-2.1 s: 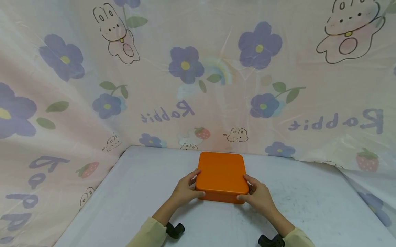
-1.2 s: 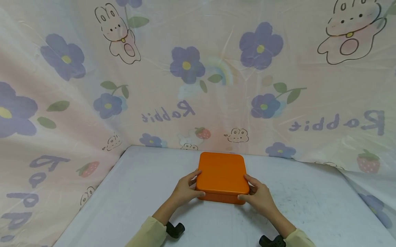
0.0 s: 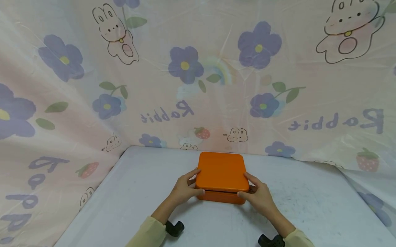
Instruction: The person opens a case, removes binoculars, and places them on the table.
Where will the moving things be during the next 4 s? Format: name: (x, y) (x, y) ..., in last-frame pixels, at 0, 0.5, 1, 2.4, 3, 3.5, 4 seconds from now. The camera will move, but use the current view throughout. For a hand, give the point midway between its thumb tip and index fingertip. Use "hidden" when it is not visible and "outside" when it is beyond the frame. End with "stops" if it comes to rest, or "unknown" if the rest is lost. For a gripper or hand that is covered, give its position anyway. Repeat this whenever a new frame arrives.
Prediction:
orange square lid: (222, 172) (222, 171) (222, 171) (216, 163) (209, 162) (201, 161) (192, 159)
left hand: (205, 181) (205, 180) (205, 179) (197, 172) (190, 172) (181, 172) (172, 171)
right hand: (243, 183) (244, 183) (243, 182) (238, 175) (233, 174) (225, 171) (214, 169)

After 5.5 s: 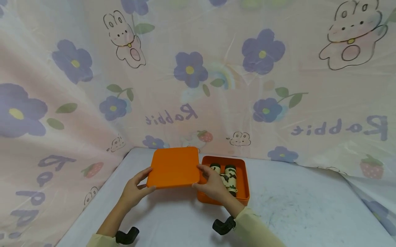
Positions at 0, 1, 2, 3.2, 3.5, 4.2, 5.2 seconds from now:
orange square lid: (174, 167) (164, 173) (163, 183) (163, 187) stops
left hand: (155, 178) (144, 182) (143, 190) (144, 196) (144, 197) (145, 192) (187, 175)
right hand: (196, 176) (184, 183) (181, 195) (180, 199) unknown

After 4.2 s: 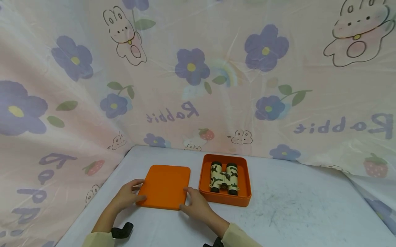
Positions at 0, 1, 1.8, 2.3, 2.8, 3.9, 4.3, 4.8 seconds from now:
camouflage binoculars: (224, 178) (224, 178) (224, 179) (224, 178) (224, 178) (223, 176) (225, 171) (230, 167)
left hand: (146, 190) (188, 174) (202, 178) stops
right hand: (182, 200) (218, 183) (223, 179) (223, 180) (223, 181) (222, 179) (225, 174) (231, 169)

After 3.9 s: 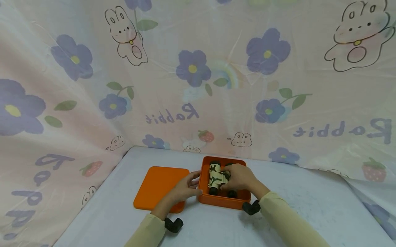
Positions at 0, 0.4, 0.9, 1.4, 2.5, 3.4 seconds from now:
camouflage binoculars: (223, 178) (225, 174) (231, 169) (242, 167) (267, 176) (270, 184)
right hand: (222, 181) (225, 176) (231, 171) (243, 169) (267, 177) (271, 186)

